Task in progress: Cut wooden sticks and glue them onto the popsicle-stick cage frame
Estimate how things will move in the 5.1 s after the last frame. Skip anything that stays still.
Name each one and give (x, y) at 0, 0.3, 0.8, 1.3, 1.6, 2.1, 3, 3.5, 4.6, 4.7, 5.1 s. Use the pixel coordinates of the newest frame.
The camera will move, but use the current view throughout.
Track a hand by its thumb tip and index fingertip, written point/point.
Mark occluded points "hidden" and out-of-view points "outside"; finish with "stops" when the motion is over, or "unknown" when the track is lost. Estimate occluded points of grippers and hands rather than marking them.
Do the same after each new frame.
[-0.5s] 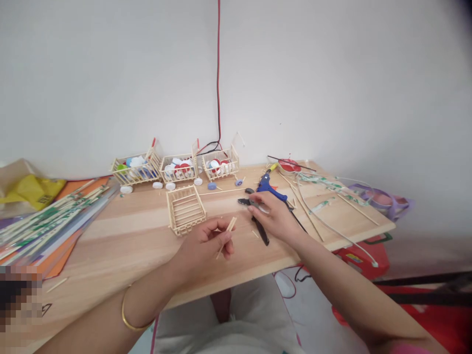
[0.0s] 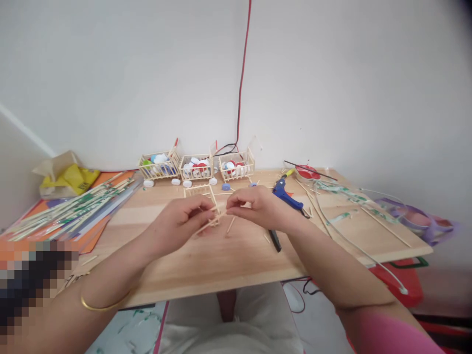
pair of short wooden sticks: (215, 208) (165, 203) (175, 217) (178, 216) stops
short wooden stick: (223, 209) (213, 209) (203, 216) (205, 215) (206, 215) (207, 214) (209, 218) (210, 218) (210, 218) (210, 217) (206, 216)
left hand: (214, 214)/(212, 220) (177, 207)/(178, 207) (184, 220)/(185, 222) (185, 220)/(184, 225) stops
right hand: (229, 211)/(231, 214) (221, 208)/(223, 212) (218, 210)/(220, 214) (223, 213)/(220, 213) stops

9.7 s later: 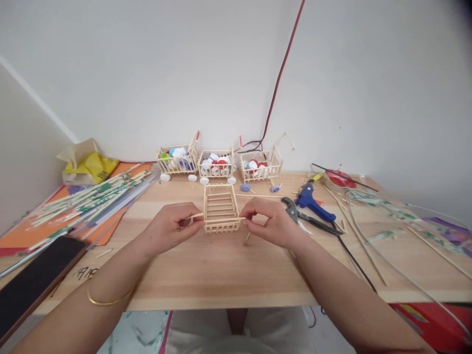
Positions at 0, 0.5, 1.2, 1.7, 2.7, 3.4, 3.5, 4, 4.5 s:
wooden stick cage frame: (221, 208) (221, 208) (221, 208) (221, 208) (224, 208) (219, 197) (217, 195) (232, 196) (231, 216)
pair of short wooden sticks: (196, 216) (187, 195) (184, 190) (186, 205) (186, 205) (186, 205) (186, 205) (186, 205) hidden
short wooden stick: (225, 220) (245, 201) (258, 194) hidden hidden hidden hidden hidden hidden
left hand: (203, 221)/(201, 226) (192, 203)/(198, 203) (183, 196)/(185, 198) (185, 197)/(187, 188) (199, 217)/(200, 180) (209, 221)/(213, 204) (210, 220)/(212, 205) (213, 233)/(215, 215) (207, 216)/(208, 199)
right hand: (246, 221)/(243, 221) (259, 203)/(257, 211) (265, 192)/(261, 193) (245, 218)/(241, 204) (256, 205)/(253, 207) (242, 224)/(238, 192) (243, 223)/(238, 192) (251, 206)/(243, 193) (247, 210)/(242, 203)

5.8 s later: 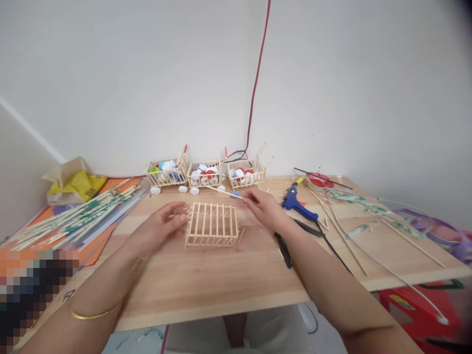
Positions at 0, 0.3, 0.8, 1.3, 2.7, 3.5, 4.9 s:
long wooden stick: (227, 193) (213, 206) (214, 208) (215, 210) (215, 210) (214, 210) (232, 209)
left hand: (189, 215)/(187, 206) (187, 213)/(189, 208) (188, 215)/(197, 208) (189, 217)/(200, 209) (188, 216)/(198, 208) (187, 215)/(196, 207) (226, 222)/(230, 215)
right hand: (246, 200)/(244, 202) (242, 211)/(237, 213) (244, 215)/(239, 216) (240, 216)/(237, 217) (239, 216)/(236, 218) (240, 217)/(236, 216) (241, 218)/(237, 220)

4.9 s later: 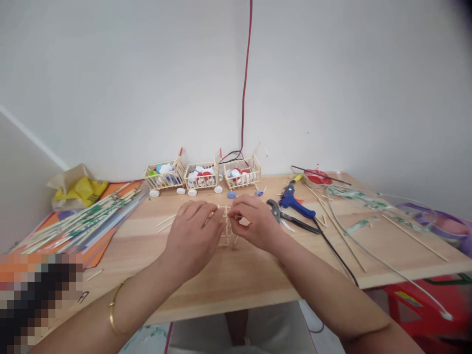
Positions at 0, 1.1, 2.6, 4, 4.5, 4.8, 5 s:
black cutting pliers: (281, 216) (281, 216) (270, 215) (242, 233) (264, 252) (275, 294) (270, 286)
long wooden stick: (224, 209) (227, 201) (215, 193) (239, 215) (224, 264) (240, 318) (228, 319)
left hand: (219, 223)/(223, 216) (210, 210)/(212, 209) (201, 204)/(206, 204) (225, 226)/(232, 232) (247, 250)/(242, 223) (254, 317)/(270, 245) (246, 310)/(267, 243)
right hand: (234, 218)/(230, 221) (299, 172)/(296, 174) (280, 246)/(265, 220) (255, 253)/(247, 230) (267, 271)/(275, 272) (279, 313)/(288, 309) (273, 304)/(285, 302)

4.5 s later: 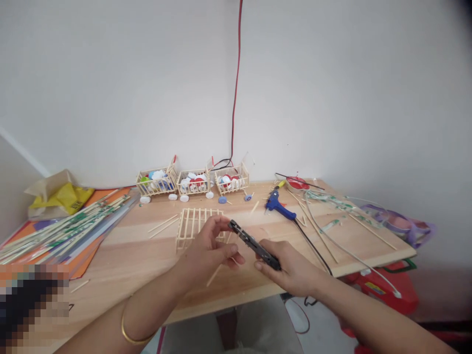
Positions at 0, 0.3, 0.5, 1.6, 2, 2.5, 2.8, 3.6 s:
black cutting pliers: (254, 246) (265, 278) (260, 274) (254, 225) stops
long wooden stick: (220, 260) (236, 300) (226, 303) (253, 205) (254, 208) (164, 197) (172, 209) (179, 212)
long wooden stick: hidden hidden hidden (294, 191) (289, 187) (226, 202) (200, 212) (204, 214)
left hand: (240, 246)/(235, 223) (248, 298)/(259, 239) (241, 294)/(257, 237) (252, 228)/(261, 207) (250, 223)/(255, 215) (178, 197)/(177, 195) (185, 209)/(185, 213) (189, 213)/(184, 222)
right hand: (257, 265)/(264, 267) (268, 300)/(275, 297) (263, 295)/(273, 292) (294, 198)/(294, 202) (293, 196)/(294, 197) (235, 204)/(233, 206) (211, 213)/(210, 217) (223, 215)/(220, 217)

